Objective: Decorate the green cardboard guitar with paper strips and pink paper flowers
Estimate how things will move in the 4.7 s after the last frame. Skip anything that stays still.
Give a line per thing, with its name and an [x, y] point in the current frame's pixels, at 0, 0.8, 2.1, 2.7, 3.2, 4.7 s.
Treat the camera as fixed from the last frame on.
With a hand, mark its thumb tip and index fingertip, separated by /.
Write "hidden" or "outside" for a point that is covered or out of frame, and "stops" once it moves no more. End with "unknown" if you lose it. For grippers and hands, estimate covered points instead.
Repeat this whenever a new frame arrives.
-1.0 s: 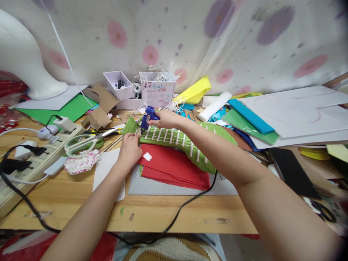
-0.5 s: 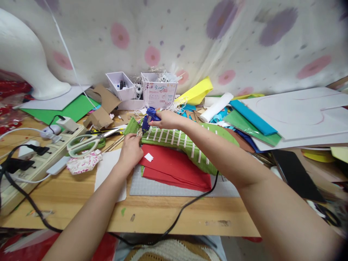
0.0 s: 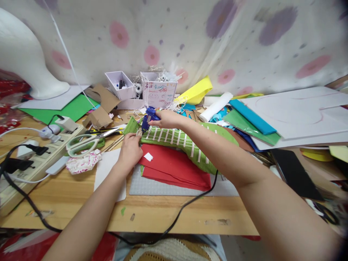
blue hot glue gun: [149, 117] [159, 109] [191, 116] [195, 110] [198, 112] [198, 112]
thin white string: hidden hidden [158, 124] [158, 124] [158, 125] [142, 129]
right hand: [147, 124]/[155, 121] [160, 114]/[162, 115] [192, 121]/[191, 117] [195, 117]/[195, 113] [169, 127]/[171, 127] [145, 134]/[146, 136]

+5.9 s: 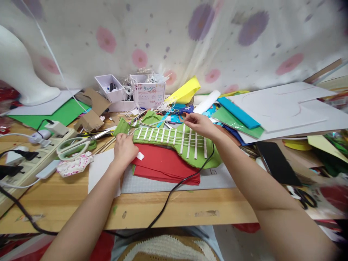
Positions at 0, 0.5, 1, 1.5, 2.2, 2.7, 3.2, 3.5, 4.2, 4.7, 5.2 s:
blue hot glue gun: [184, 109] [184, 109] [184, 109] [184, 109] [184, 109] [184, 109] [184, 109] [184, 109] [184, 109] [187, 110] [193, 100]
thin white string: [158, 123] [158, 123] [155, 124] [154, 124] [150, 126] [148, 125] [147, 125] [147, 127] [158, 122] [145, 124] [145, 125]
left hand: [132, 146]/[132, 137] [131, 145]/[132, 135] [130, 145]/[126, 131] [131, 138]/[133, 127] [134, 130]/[134, 124] [131, 126]/[134, 129] [140, 133]/[144, 128] [148, 133]/[144, 132] [133, 129]/[133, 132] [130, 129]/[132, 131] [129, 130]/[132, 130]
right hand: [185, 122]/[185, 124] [186, 127]/[184, 129] [179, 129]/[178, 131] [177, 127]/[177, 129] [165, 131]/[164, 132] [159, 125]/[159, 132] [150, 132]/[152, 133] [149, 128]/[151, 129] [189, 119]/[191, 121] [189, 115]/[195, 114] [194, 113]/[198, 110]

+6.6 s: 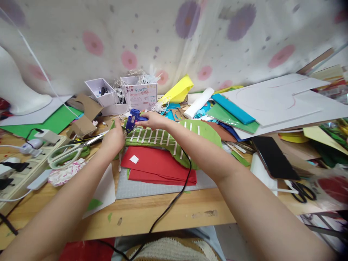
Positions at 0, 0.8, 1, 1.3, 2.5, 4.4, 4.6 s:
blue hot glue gun: [134, 119] [131, 119] [131, 119] [131, 118] [176, 104] [180, 108] [178, 109]
left hand: [122, 134]/[116, 119] [120, 134]/[115, 117] [120, 135]/[113, 117] [120, 135]/[112, 117] [122, 133]/[121, 130] unknown
right hand: [135, 125]/[140, 125] [133, 125]/[137, 121] [133, 125]/[136, 120] [133, 125]/[136, 119] [176, 106]/[175, 112] [181, 112]/[183, 115] [179, 113]/[182, 116]

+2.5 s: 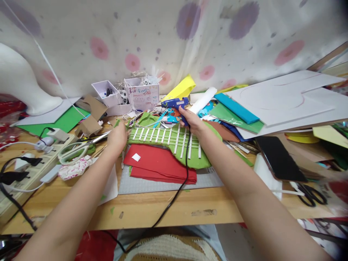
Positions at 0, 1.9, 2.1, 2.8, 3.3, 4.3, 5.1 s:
right hand: [177, 106]/[176, 111] [181, 112]/[184, 115] [179, 112]/[182, 115] [175, 111]/[178, 114] [173, 112]/[176, 114] [178, 110]/[180, 113] [180, 113]/[181, 115]

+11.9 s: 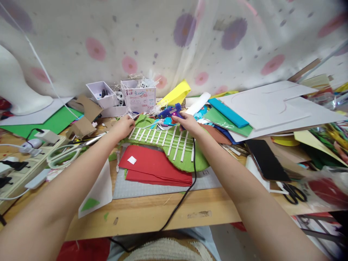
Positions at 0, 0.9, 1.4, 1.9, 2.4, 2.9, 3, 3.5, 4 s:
blue hot glue gun: [171, 111] [169, 111] [155, 112] [141, 111] [136, 117] stops
left hand: [133, 127]/[135, 128] [128, 129]/[127, 129] [125, 131]/[126, 132] [125, 130]/[127, 131] [124, 129]/[124, 130] [122, 129]/[122, 127] [122, 129]/[122, 127] [121, 129]/[120, 124] [122, 129]/[120, 124]
right hand: [171, 116]/[173, 118] [170, 115]/[171, 118] [157, 120]/[157, 116] [141, 118]/[144, 112] [136, 123]/[140, 118] stops

